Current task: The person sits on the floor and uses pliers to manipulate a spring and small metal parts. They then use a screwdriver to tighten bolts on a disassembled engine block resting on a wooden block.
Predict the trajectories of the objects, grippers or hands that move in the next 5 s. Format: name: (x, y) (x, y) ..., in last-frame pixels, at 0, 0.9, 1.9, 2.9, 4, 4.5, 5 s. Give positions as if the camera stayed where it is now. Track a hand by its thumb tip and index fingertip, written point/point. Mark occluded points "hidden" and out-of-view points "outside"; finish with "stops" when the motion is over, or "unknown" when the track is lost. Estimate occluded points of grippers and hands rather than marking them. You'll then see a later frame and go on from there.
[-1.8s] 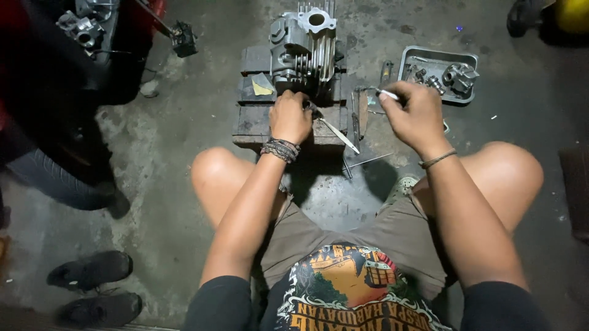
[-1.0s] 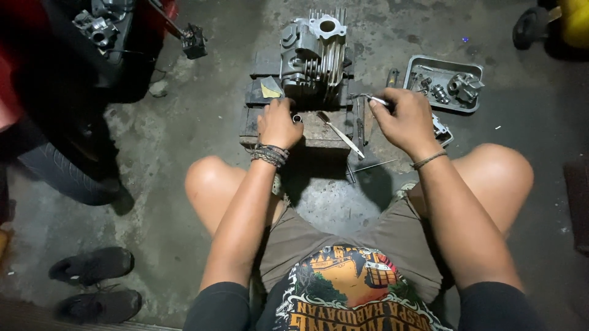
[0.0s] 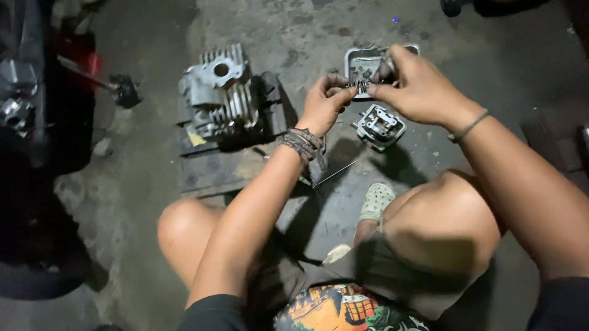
finned metal cylinder head: (219, 95) (219, 95) (219, 95) (326, 85) (337, 76) (338, 71) (333, 68)
small white-handled tool with bent tip: (387, 63) (402, 88) (403, 69) (364, 68) (389, 51) (376, 45) (366, 43)
metal coil spring: (360, 87) (383, 93) (389, 75) hidden hidden hidden hidden
left hand: (351, 92)/(347, 85) (361, 102)/(350, 103) (363, 98)/(355, 104) (309, 90)/(301, 65) (340, 91)/(318, 40) (345, 90)/(318, 43) (346, 80)/(312, 38)
right hand: (375, 92)/(386, 79) (386, 89)/(397, 91) (390, 69)/(403, 78) (365, 77)/(366, 72) (389, 56)/(393, 53) (383, 44)/(383, 43) (369, 47)/(373, 50)

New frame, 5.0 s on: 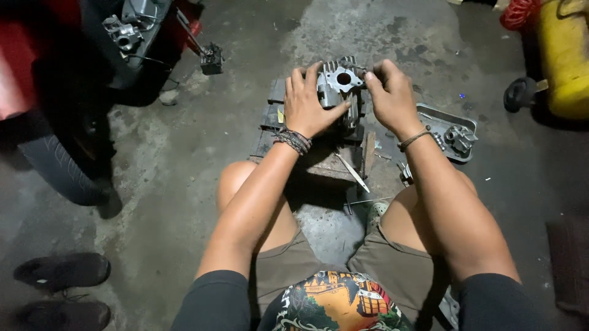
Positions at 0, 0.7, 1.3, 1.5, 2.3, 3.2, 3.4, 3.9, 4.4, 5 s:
small white-handled tool with bent tip: (367, 73) (360, 84) (348, 86) (352, 84) (359, 81) (368, 71) (353, 84) (368, 60) (357, 84) (373, 67)
right hand: (370, 77)/(372, 80) (358, 90)/(368, 83) (352, 86)/(357, 84) (359, 83)/(363, 81) (365, 84)/(364, 79) (370, 74)/(371, 66) (358, 88)/(360, 83) (373, 61)/(377, 61) (362, 83)/(365, 80) (373, 67)/(372, 61)

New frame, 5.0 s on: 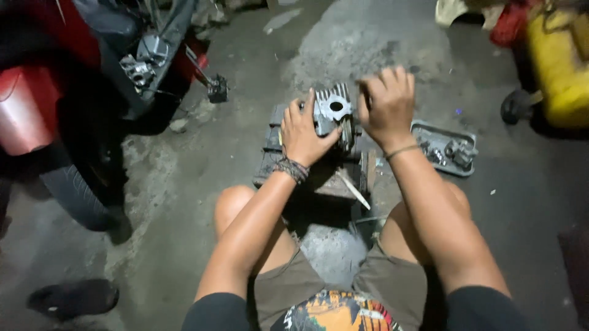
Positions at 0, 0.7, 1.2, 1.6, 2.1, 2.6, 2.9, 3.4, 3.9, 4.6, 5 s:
small white-handled tool with bent tip: (363, 89) (365, 87) (359, 102) (353, 99) (363, 102) (372, 98) (372, 100) (361, 116) (369, 108) (357, 115) (345, 114)
right hand: (363, 88)/(362, 83) (368, 95)/(365, 88) (361, 105)/(354, 104) (360, 100)/(354, 99) (371, 106)/(368, 102) (372, 104)/(373, 101) (372, 107)/(374, 103) (358, 122)/(363, 119) (371, 112)/(374, 110) (358, 119)/(363, 120) (354, 119)/(356, 117)

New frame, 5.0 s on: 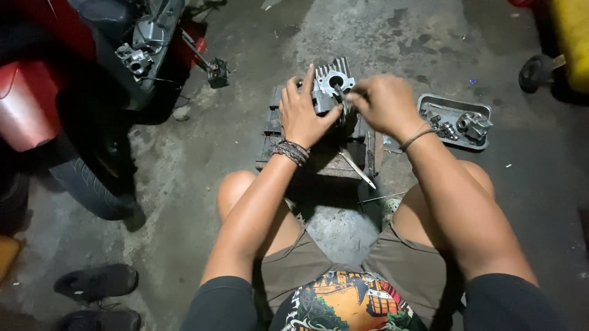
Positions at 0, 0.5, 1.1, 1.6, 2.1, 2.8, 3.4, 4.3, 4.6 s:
small white-handled tool with bent tip: (346, 93) (372, 81) (368, 82) (366, 88) (373, 87) (358, 127) (364, 115) (361, 107) (386, 87)
left hand: (340, 108)/(311, 65) (339, 107)/(310, 67) (339, 105)/(309, 66) (340, 99)/(308, 62) (339, 96)/(309, 59) (337, 94)/(305, 61) stops
right hand: (355, 97)/(358, 95) (377, 79)/(381, 83) (367, 82)/(373, 84) (371, 86)/(374, 86) (372, 91)/(374, 88) (359, 141)/(366, 138) (365, 123)/(371, 119) (362, 110)/(365, 110) (382, 88)/(385, 86)

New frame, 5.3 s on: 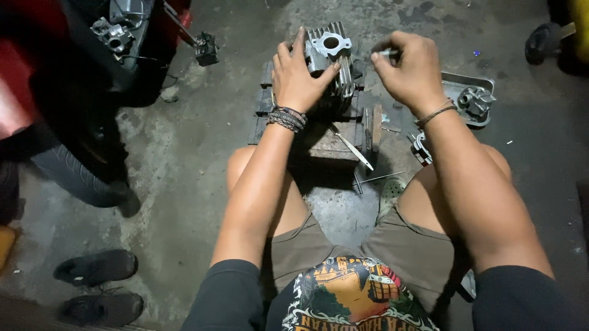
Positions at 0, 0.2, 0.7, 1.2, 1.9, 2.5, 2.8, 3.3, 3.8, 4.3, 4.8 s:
finned metal cylinder head: (327, 63) (327, 63) (326, 63) (327, 64) (327, 64) (328, 63) (326, 64) (320, 63) (314, 59) (300, 55) (296, 54)
small white-handled tool with bent tip: (385, 53) (365, 78) (369, 72) (366, 79) (372, 92) (378, 59) (372, 102) (380, 74) (371, 63) (351, 48) (352, 38)
left hand: (336, 66)/(299, 29) (337, 66)/(300, 29) (336, 65)/(299, 28) (338, 67)/(301, 30) (337, 67)/(301, 31) (338, 68)/(301, 29) (334, 71)/(301, 27) (320, 54)/(296, 29) (303, 34)/(279, 27) (261, 34)/(250, 38) (252, 38)/(241, 42)
right hand: (378, 56)/(377, 53) (365, 81)/(365, 76) (376, 75)/(369, 74) (372, 84)/(365, 78) (381, 94)/(377, 91) (389, 61)/(383, 56) (375, 111)/(375, 108) (393, 73)/(387, 68) (382, 65)/(372, 58) (361, 54)/(352, 47) (367, 46)/(352, 40)

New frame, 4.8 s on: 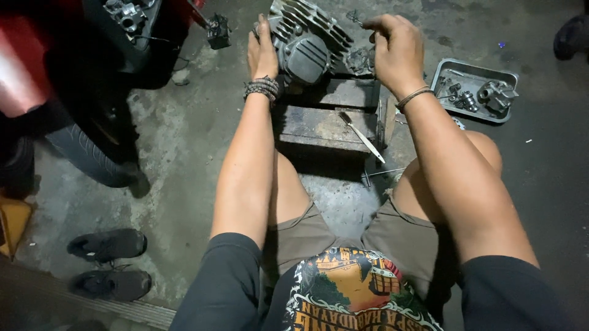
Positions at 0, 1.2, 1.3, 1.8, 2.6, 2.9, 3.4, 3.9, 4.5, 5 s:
finned metal cylinder head: (307, 42) (334, 48) (327, 48) (305, 54) (314, 59) (312, 60) stops
small white-handled tool with bent tip: (365, 25) (373, 29) (370, 29) (371, 29) (349, 59) (342, 61) (343, 60) (342, 58) (340, 62) (341, 66)
left hand: (264, 24)/(253, 29) (331, 30)/(313, 14) (320, 30)/(306, 15) (260, 48)/(269, 33) (272, 43)/(284, 28) (271, 43)/(285, 28) (267, 45)/(280, 31) (266, 47)/(278, 33) stops
right hand: (381, 34)/(365, 27) (373, 40)/(367, 17) (371, 39)/(365, 17) (377, 39)/(366, 20) (355, 58)/(349, 53) (337, 60)/(361, 64) (349, 64)/(357, 59) (346, 61)/(358, 64) (348, 60)/(362, 74) (343, 69)/(357, 71)

